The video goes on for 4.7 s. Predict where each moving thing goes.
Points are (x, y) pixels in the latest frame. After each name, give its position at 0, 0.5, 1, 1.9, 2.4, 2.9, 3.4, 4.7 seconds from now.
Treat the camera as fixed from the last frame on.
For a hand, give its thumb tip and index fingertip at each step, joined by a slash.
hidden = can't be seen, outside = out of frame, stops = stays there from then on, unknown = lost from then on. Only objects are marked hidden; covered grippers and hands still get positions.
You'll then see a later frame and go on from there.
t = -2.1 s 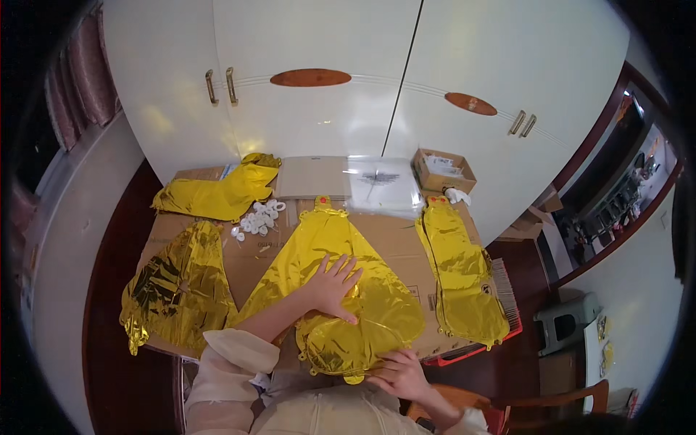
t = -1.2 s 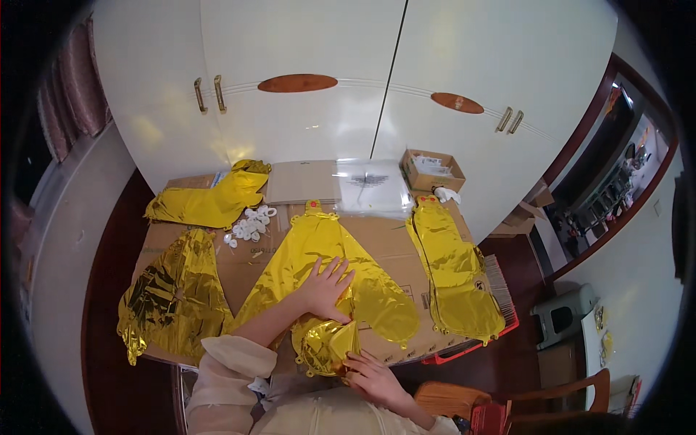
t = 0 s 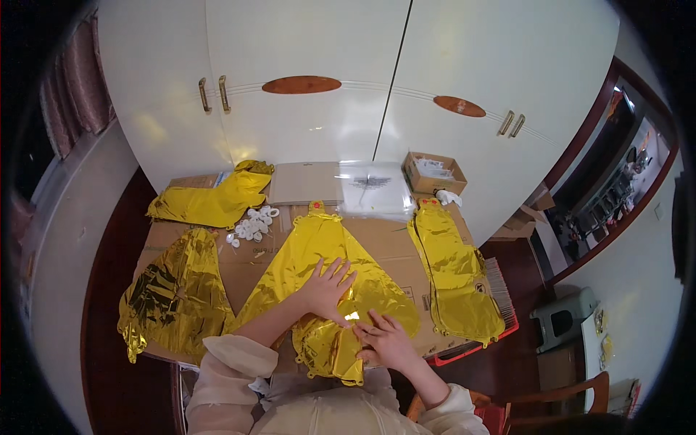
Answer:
right hand: (359, 357)/(356, 329) (361, 360)/(353, 326) (369, 373)/(360, 363) (365, 381)/(359, 372) (353, 356)/(352, 338) (353, 358)/(355, 327) (358, 355)/(361, 324) (357, 335)/(356, 316)

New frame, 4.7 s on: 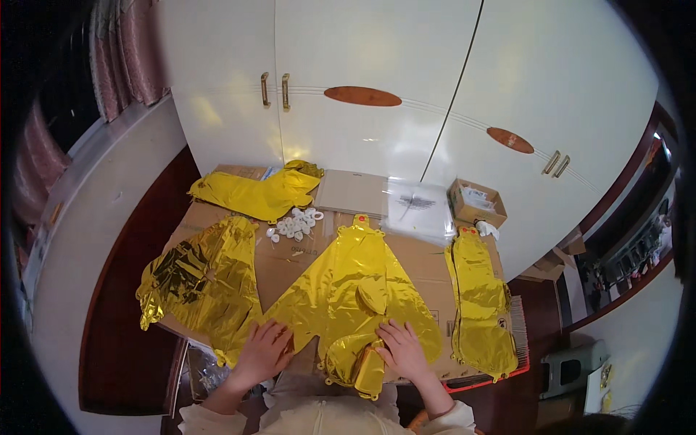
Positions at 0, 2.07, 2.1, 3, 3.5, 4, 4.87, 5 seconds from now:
left hand: (290, 356)/(289, 333) (371, 324)/(374, 294) (371, 324)/(373, 294) (366, 349)/(373, 293) unknown
right hand: (377, 349)/(379, 330) (397, 353)/(407, 339) (397, 352)/(405, 339) (370, 382)/(369, 368) (419, 344)/(437, 327) (418, 346)/(422, 342) (386, 339)/(385, 323) (398, 326)/(396, 307)

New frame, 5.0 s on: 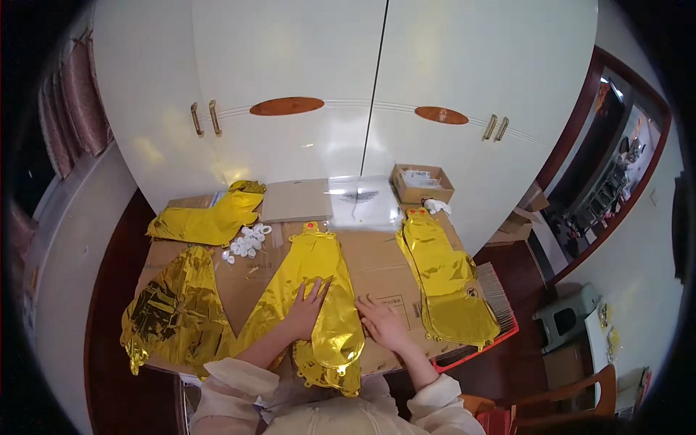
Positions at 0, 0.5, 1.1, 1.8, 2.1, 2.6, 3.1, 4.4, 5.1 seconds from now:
left hand: (324, 330)/(330, 296) (327, 320)/(320, 279) (327, 323)/(328, 288) (340, 266)/(334, 247) (342, 257)/(341, 243) (345, 254)/(344, 242) (344, 312)/(348, 295) (343, 294)/(340, 246) unknown
right hand: (366, 317)/(359, 300) (355, 327)/(349, 310) (353, 330)/(348, 312) stops

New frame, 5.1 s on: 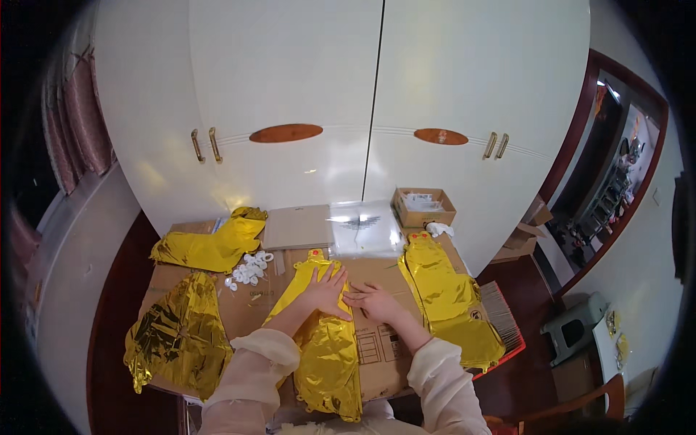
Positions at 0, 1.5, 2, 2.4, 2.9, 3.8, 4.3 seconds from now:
right hand: (363, 309)/(345, 300) (381, 361)/(361, 359) (382, 364)/(363, 361) (383, 366)/(365, 363) (382, 365)/(361, 362) (346, 320)/(355, 297) (349, 320)/(359, 294)

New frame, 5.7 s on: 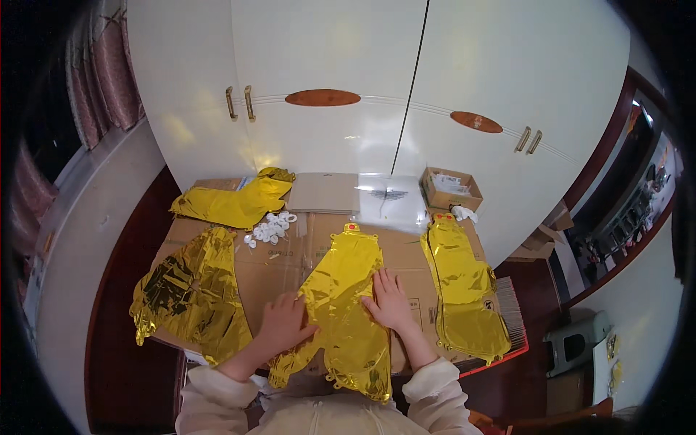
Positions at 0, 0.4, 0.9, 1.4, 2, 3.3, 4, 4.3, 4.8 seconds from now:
left hand: (317, 329)/(301, 297) (286, 355)/(262, 334) (283, 351)/(267, 345) (326, 348)/(312, 308) (332, 320)/(328, 297) (330, 288)/(329, 266) (334, 295)/(330, 266) (335, 295)/(330, 266) (341, 318)/(341, 282)
right hand: (364, 297)/(379, 273) (340, 315)/(332, 296) (339, 327)/(329, 314) (341, 321)/(340, 303) (362, 319)/(362, 301) (367, 323)/(363, 319) (337, 337)/(327, 317) (337, 338)/(329, 317) (359, 318)/(356, 299)

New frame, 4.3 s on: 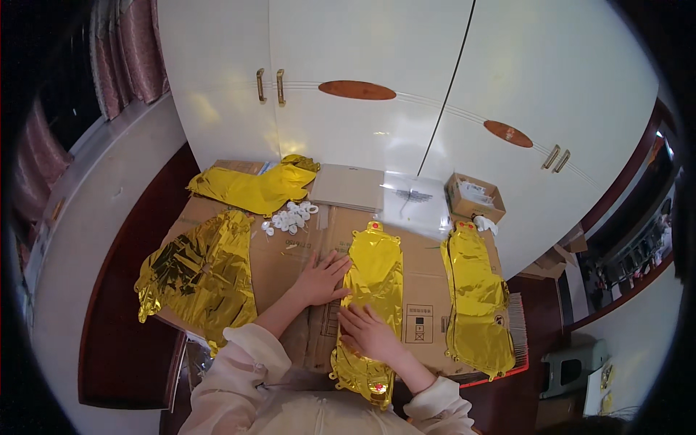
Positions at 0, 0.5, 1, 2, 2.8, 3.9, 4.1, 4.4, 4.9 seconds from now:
left hand: (349, 292)/(347, 262) (353, 317)/(357, 280) (349, 334)/(352, 294) unknown
right hand: (346, 337)/(341, 314) (370, 319)/(370, 299) (369, 320)/(370, 301) (374, 322)/(363, 307) stops

